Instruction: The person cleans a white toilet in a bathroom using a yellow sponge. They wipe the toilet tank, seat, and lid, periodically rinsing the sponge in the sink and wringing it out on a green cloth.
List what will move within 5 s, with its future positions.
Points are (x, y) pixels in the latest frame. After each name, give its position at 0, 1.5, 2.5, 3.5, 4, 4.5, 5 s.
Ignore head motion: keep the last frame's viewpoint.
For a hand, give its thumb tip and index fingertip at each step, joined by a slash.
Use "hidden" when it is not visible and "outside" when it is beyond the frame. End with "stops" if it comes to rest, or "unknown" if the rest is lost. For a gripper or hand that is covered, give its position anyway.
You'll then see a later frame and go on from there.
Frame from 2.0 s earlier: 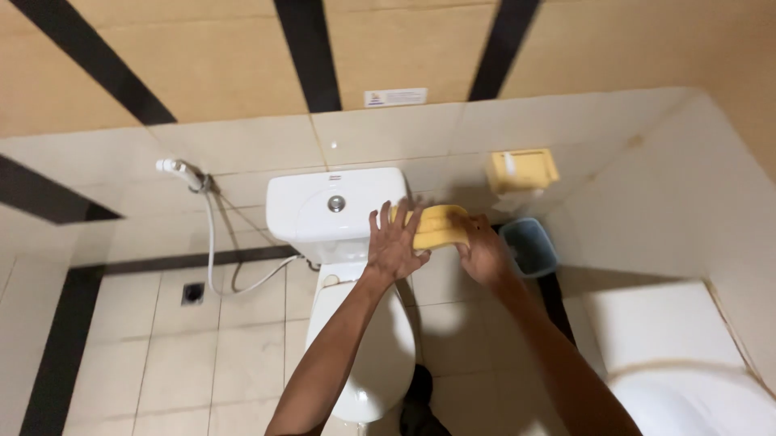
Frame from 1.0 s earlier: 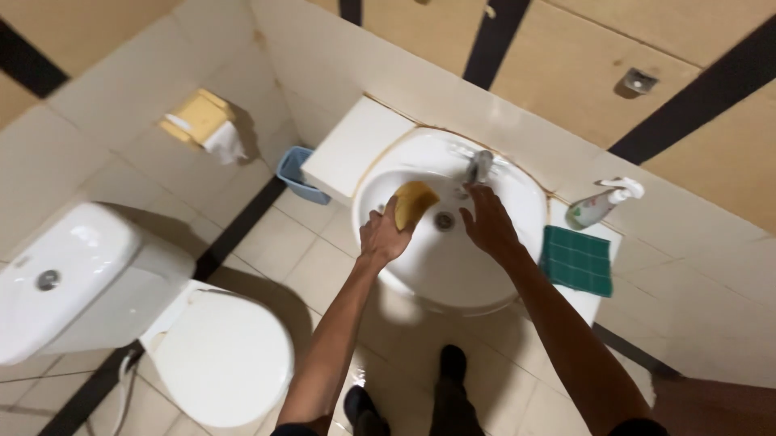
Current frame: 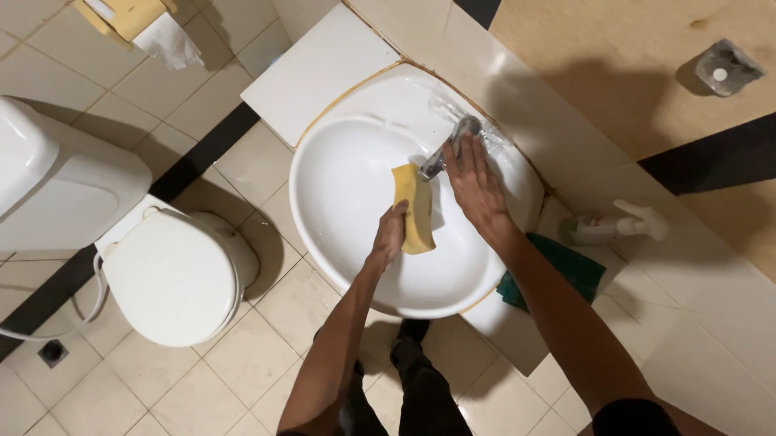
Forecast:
yellow sponge: (415, 208) (415, 209) (412, 183) (429, 180) (452, 184) (398, 177) (421, 172)
left hand: (403, 202)/(411, 206) (401, 201)/(412, 207) (404, 191)/(411, 187) (415, 187)/(399, 160) (429, 187)/(421, 176) (390, 183)/(365, 182) (410, 177)/(386, 172)
right hand: (459, 169)/(450, 142) (445, 153)/(446, 131) (437, 203)/(452, 196) (450, 195)/(472, 172) (455, 203)/(476, 174) (421, 191)/(429, 169) (445, 184)/(466, 158)

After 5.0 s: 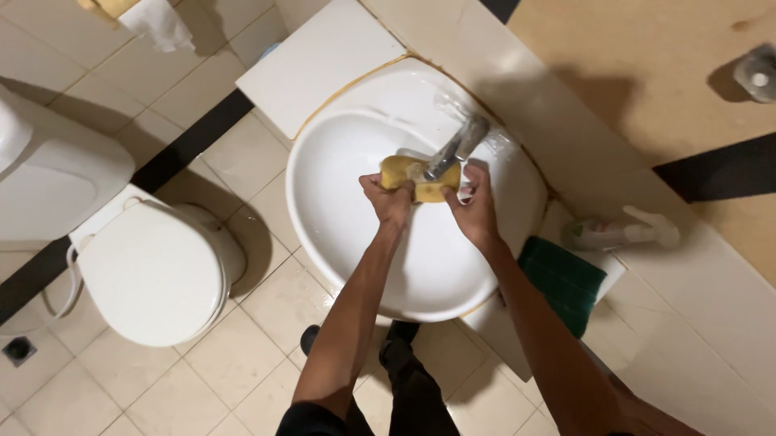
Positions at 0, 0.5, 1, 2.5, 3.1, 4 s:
yellow sponge: (421, 179) (414, 172) (390, 176) (47, 230) outside outside
left hand: (409, 184)/(384, 177) (403, 177)/(380, 171) (382, 180)/(356, 175) (77, 258)/(2, 236) outside outside
right hand: (444, 192)/(467, 167) (459, 185)/(465, 136) (447, 197)/(465, 152) (97, 244)/(105, 194) outside outside

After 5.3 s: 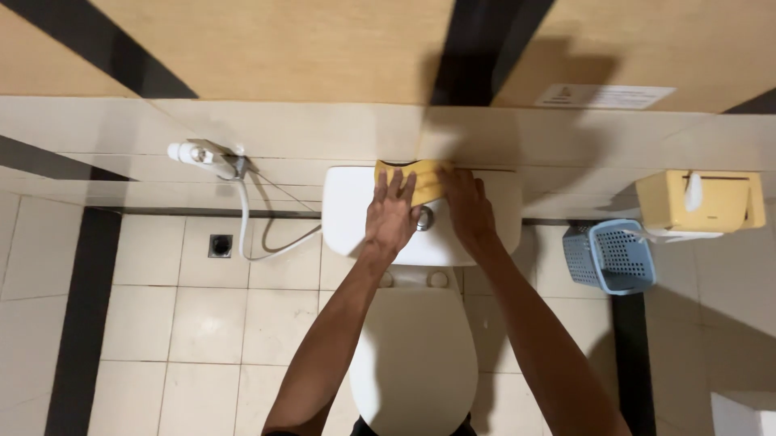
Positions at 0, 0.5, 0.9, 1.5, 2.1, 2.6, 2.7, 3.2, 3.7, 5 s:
yellow sponge: (415, 180) (489, 187) (504, 208) (493, 246) (460, 194) (399, 186) (389, 189) (369, 216) (392, 239) (481, 182)
left hand: (419, 207)/(412, 172) (488, 214)/(486, 177) (484, 234)/(496, 198) (463, 267)/(485, 235) (434, 206)/(455, 181) (371, 201)/(393, 175) (364, 203)/(383, 178) (349, 239)/(359, 206) (369, 260)/(383, 229) (451, 199)/(471, 172)
right hand: (449, 196)/(441, 170) (518, 203)/(513, 174) (528, 231)/(527, 201) (504, 269)/(511, 241) (475, 217)/(484, 186) (416, 210)/(419, 176) (408, 214)/(411, 181) (386, 239)/(386, 210) (416, 264)/(408, 234) (500, 208)/(504, 172)

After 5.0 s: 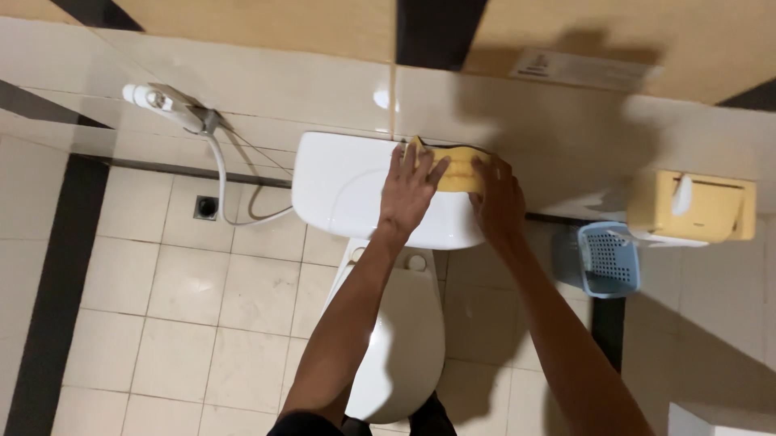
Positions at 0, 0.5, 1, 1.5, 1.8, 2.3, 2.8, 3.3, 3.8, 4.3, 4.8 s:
yellow sponge: (453, 167) (372, 153) (331, 164) (325, 202) (353, 217) (446, 223) (450, 180) (384, 150) (317, 164) (309, 200) (408, 212)
left hand: (421, 182)/(445, 155) (346, 171)/(367, 141) (314, 190)/(325, 154) (303, 228)/(317, 191) (333, 239)/(345, 207) (415, 236)/(435, 207) (417, 193)/(441, 167) (357, 167)/(375, 137) (305, 190)/(306, 158) (298, 223)/(298, 193) (389, 222)/(395, 195)
right hand: (471, 197)/(476, 158) (394, 183)/(393, 143) (354, 193)/(353, 156) (347, 230)/(341, 197) (380, 245)/(372, 211) (466, 251)/(468, 217) (469, 213)/(475, 175) (408, 177)/(408, 138) (344, 191)/(335, 152) (337, 226)/(325, 191) (431, 239)/(426, 205)

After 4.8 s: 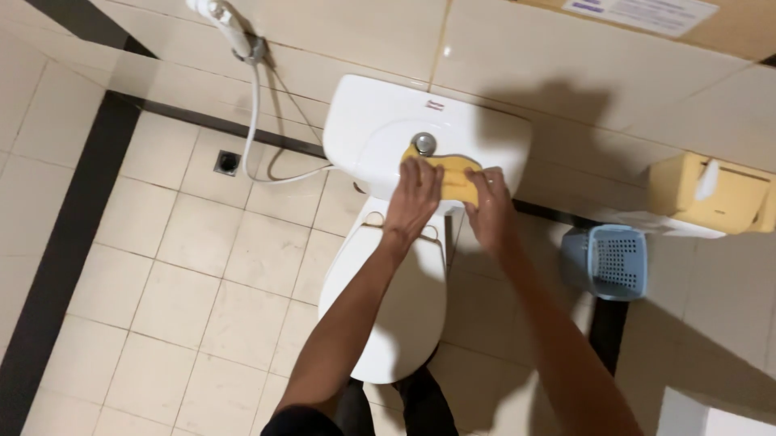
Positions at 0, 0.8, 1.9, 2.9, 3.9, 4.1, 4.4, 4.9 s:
yellow sponge: (446, 177) (489, 170) (485, 142) (378, 155) (386, 271) (374, 298) (370, 291) (370, 260)
left hand: (425, 186)/(435, 160) (488, 188)/(486, 160) (467, 151)/(477, 124) (362, 176)/(368, 147) (373, 292)/(368, 255) (362, 314)/(359, 281) (359, 308)/(357, 275) (361, 270)/(360, 253)
right hand: (466, 205)/(467, 170) (512, 198)/(519, 168) (502, 170)/(511, 138) (405, 181)/(401, 144) (410, 294)/(408, 260) (382, 325)/(386, 287) (378, 309)/(382, 279) (384, 272)/(384, 250)

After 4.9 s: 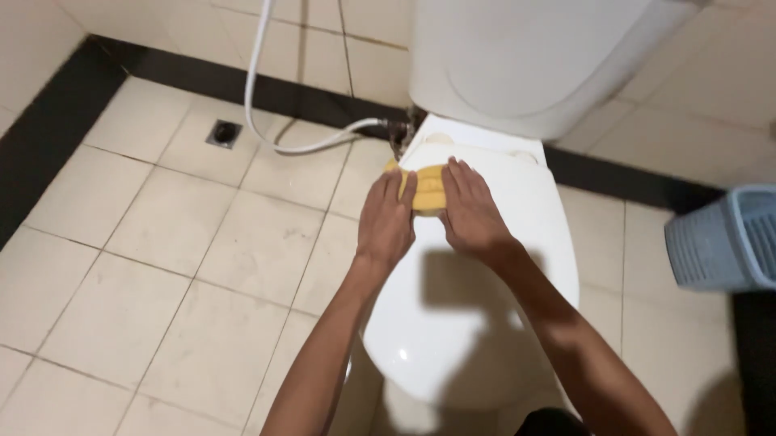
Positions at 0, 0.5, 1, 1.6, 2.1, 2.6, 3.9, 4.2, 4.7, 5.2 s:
yellow sponge: (422, 188) (431, 192) (438, 176) (497, 162) (566, 188) (494, 175) (517, 212) (547, 207) (539, 211) (531, 218)
left hand: (405, 209)/(408, 173) (419, 213)/(416, 179) (422, 195)/(422, 162) (479, 179)/(481, 144) (541, 196)/(562, 167) (468, 189)/(480, 159) (497, 235)/(506, 199) (525, 225)/(539, 190) (517, 230)/(532, 196) (509, 236)/(526, 203)
right hand: (442, 212)/(447, 169) (452, 213)/(445, 174) (463, 194)/(452, 160) (516, 182)/(510, 147) (572, 215)/(586, 181) (501, 201)/(506, 162) (540, 235)/(534, 198) (564, 232)/(567, 194) (558, 238)/(559, 200) (549, 245)/(554, 209)

